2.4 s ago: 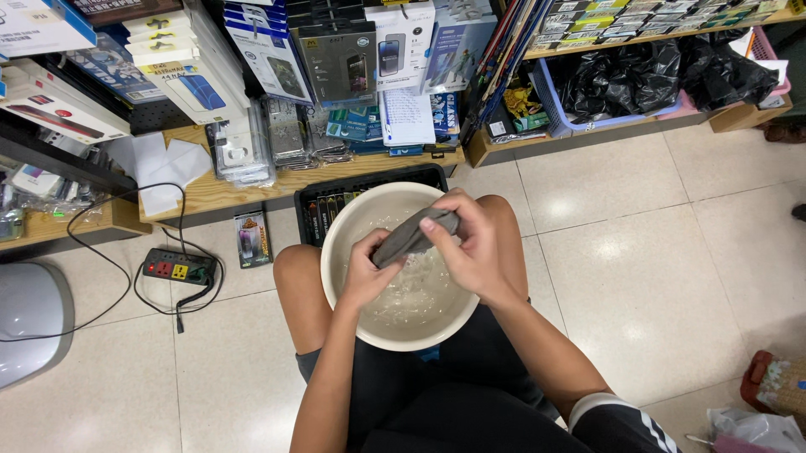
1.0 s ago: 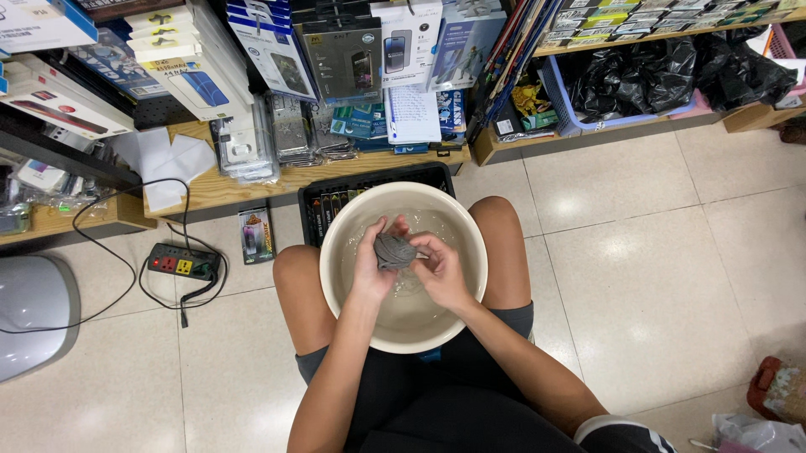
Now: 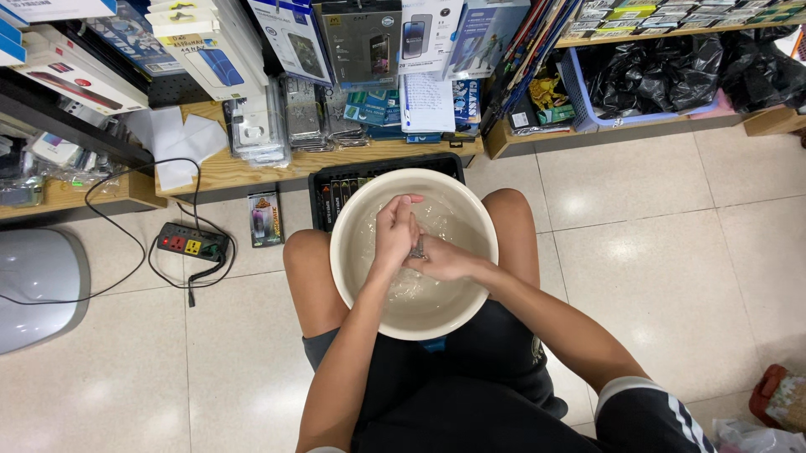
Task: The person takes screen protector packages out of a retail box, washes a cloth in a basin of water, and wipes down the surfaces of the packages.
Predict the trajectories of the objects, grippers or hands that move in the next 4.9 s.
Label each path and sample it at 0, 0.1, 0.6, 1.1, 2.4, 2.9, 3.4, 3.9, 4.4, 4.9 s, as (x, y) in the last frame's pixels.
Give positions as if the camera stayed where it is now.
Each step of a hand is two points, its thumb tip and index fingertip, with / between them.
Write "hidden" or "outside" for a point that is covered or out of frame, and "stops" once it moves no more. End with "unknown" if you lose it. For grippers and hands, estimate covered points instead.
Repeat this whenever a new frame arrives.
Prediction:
gray microfiber cloth: (417, 249) (414, 251) (413, 260) (412, 270) (411, 232) (421, 232) (427, 262) (415, 241) stops
left hand: (407, 199)/(424, 199) (400, 199)/(416, 196) (384, 201)/(391, 195) (374, 202)/(406, 223) (384, 206)/(407, 214) (409, 222)/(415, 215) (424, 264)/(422, 240) (400, 229)/(401, 234) (430, 246)/(425, 244) (437, 251)/(426, 257)
right hand: (398, 253)/(404, 254) (402, 260)/(414, 261) (416, 252)/(418, 246) (408, 264)/(404, 264) (417, 261)/(415, 226) (420, 241)/(432, 244) (407, 255)/(415, 266) (413, 248)/(427, 243) (417, 223)/(422, 227) (430, 227)/(420, 220)

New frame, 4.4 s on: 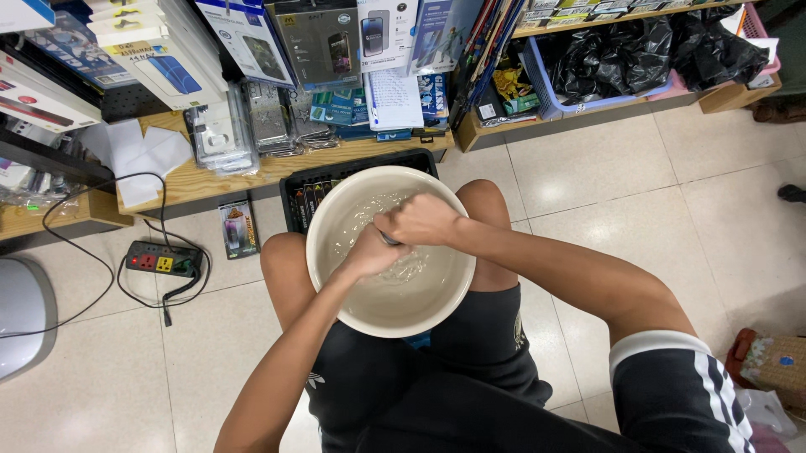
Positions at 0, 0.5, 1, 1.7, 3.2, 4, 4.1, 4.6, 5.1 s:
gray microfiber cloth: (389, 239) (393, 239) (390, 267) (389, 282) (372, 224) (392, 221) (394, 219) (394, 224) (377, 229)
cream plastic basin: (392, 252) (392, 252) (392, 252) (395, 251) (536, 151) (517, 182) (514, 187) (508, 194) (506, 177)
left hand: (407, 243)/(403, 242) (415, 246)/(404, 254) (401, 267)/(387, 276) (391, 269)/(390, 272) (364, 210)/(362, 204) (382, 211)/(384, 213) (385, 209)/(387, 211) (386, 216)/(388, 215) (370, 229)/(360, 219)
right hand: (393, 221)/(398, 225) (406, 224)/(396, 217) (410, 202)/(411, 196) (403, 187)/(407, 158) (595, 141)/(594, 157) (551, 203)/(541, 217) (548, 207)/(538, 221) (540, 214)/(530, 225) (549, 143)/(545, 142)

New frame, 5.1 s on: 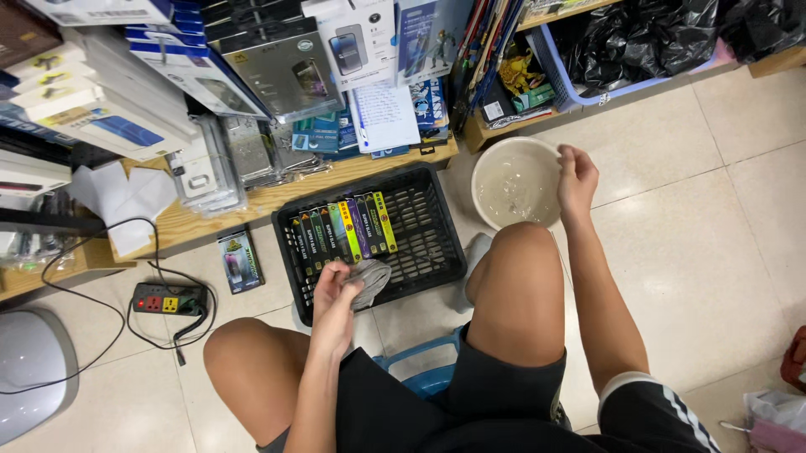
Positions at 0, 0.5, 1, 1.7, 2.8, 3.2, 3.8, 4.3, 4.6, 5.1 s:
gray microfiber cloth: (369, 282) (340, 255) (361, 255) (381, 219) (392, 227) (367, 200) (343, 217) (343, 205) (347, 197) (365, 202)
left hand: (361, 283)/(349, 272) (339, 253)/(332, 241) (329, 249)/(317, 227) (344, 231)/(350, 229) (320, 227)/(350, 226) (294, 216)/(313, 230) (263, 249)/(271, 277) (261, 220)/(269, 256) (261, 221)/(260, 214) (254, 211)/(257, 211)
right hand: (565, 154)/(561, 151) (353, 247)/(355, 251) (358, 252)/(371, 257) (426, 177)/(414, 176) (422, 206)/(417, 193) (429, 171)/(426, 171) (408, 176)/(406, 161) (417, 159)/(421, 166) (437, 159)/(435, 157) (466, 155)/(472, 151)

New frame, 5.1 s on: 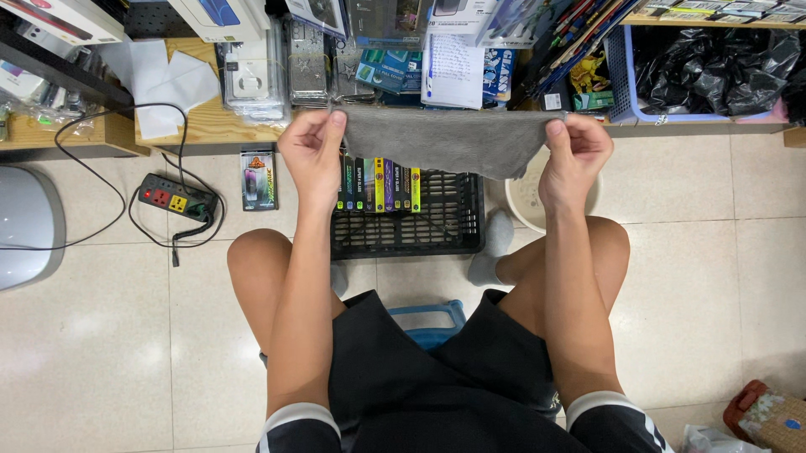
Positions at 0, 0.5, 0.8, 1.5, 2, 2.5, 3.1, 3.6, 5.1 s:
gray microfiber cloth: (443, 140) (448, 137) (445, 140) (439, 148) (430, 142) (409, 147) (415, 150) (428, 132) (581, 105)
left hand: (338, 114)/(340, 115) (344, 110)/(348, 114) (368, 120)/(355, 105) (432, 148)/(434, 136) (419, 139)/(416, 124) (384, 125)/(380, 112) (380, 119)/(378, 107) (450, 152)/(452, 141) (426, 200)/(426, 175)
right hand: (550, 122)/(556, 121) (565, 114)/(565, 117) (546, 113)/(558, 109) (438, 146)/(443, 142) (456, 136)/(451, 126) (434, 163)/(439, 161) (464, 136)/(480, 124) (471, 149)/(436, 136) (619, 111)/(597, 93)

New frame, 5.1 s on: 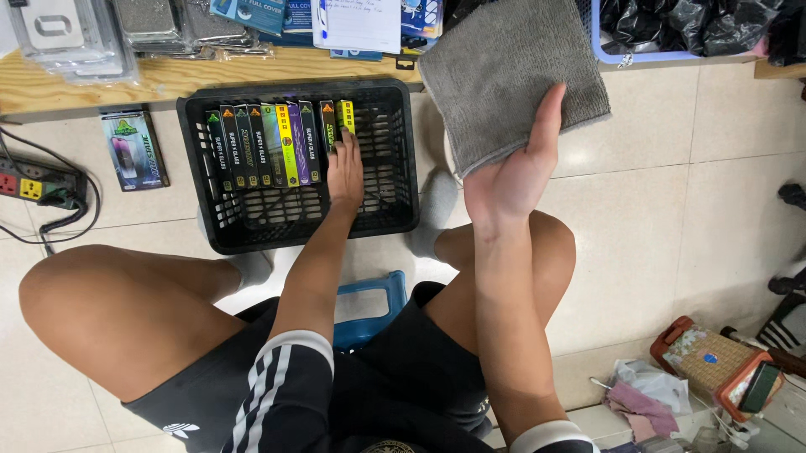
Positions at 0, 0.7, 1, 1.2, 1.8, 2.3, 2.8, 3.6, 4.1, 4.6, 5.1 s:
gray microfiber cloth: (510, 78) (484, 84) (481, 83) (487, 80) (432, 92) (274, 199) (315, 79) (321, 123) (397, 84) (334, 165) (272, 179)
yellow screen protector package with red devil picture: (348, 130) (349, 130) (354, 131) (358, 128) (230, 121) (270, 114) (332, 178) (282, 132) (330, 165) (261, 96) (272, 175)
left hand: (355, 164)/(351, 134) (357, 162)/(355, 149) (352, 167)/(359, 143) (367, 165)/(363, 139) (187, 134)/(233, 84) (184, 132)/(277, 117) (289, 173)/(323, 135) (244, 122)/(193, 59) (289, 152)/(276, 83) (195, 93)/(168, 47) (198, 122)/(244, 74)
right hand: (559, 95)/(534, 57) (529, 97)/(505, 64) (524, 98)/(502, 62) (533, 92)/(510, 55) (486, 110)/(449, 72) (264, 244)/(234, 193) (327, 128)/(346, 23) (298, 174)/(318, 93) (447, 97)/(395, 36) (297, 194)/(308, 152) (268, 251)/(260, 144)

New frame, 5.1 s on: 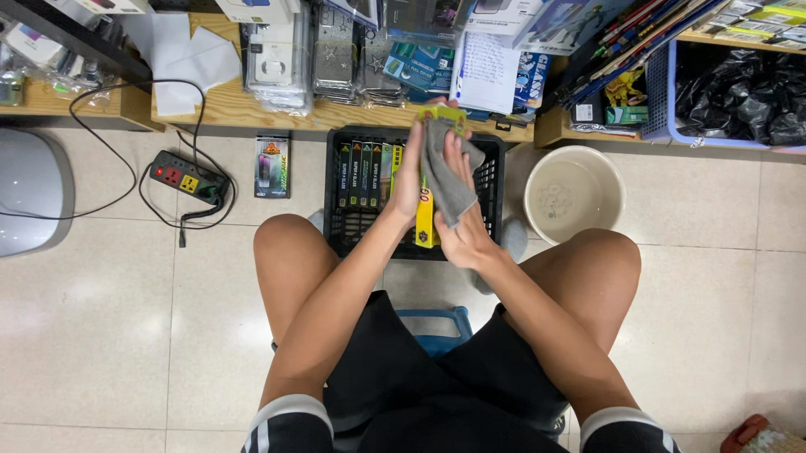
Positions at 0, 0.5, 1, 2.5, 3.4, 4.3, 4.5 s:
gray microfiber cloth: (450, 170) (535, 122) (493, 154) (512, 137) (440, 219) (457, 158) (484, 139)
yellow screen protector package with red devil picture: (429, 176) (467, 198) (412, 145) (434, 159) (370, 129) (430, 180) (451, 198)
left hand: (422, 122)/(429, 104) (461, 148)/(487, 126) (340, 99)/(379, 87) (435, 113)/(420, 95) (330, 91)/(326, 91) (432, 121)/(424, 115) (459, 152)/(446, 133)
right hand: (439, 219)/(440, 147) (564, 127)/(538, 107) (499, 163)/(499, 149) (549, 141)/(516, 114) (452, 200)/(452, 228) (444, 192)/(446, 139) (480, 163)/(481, 111)

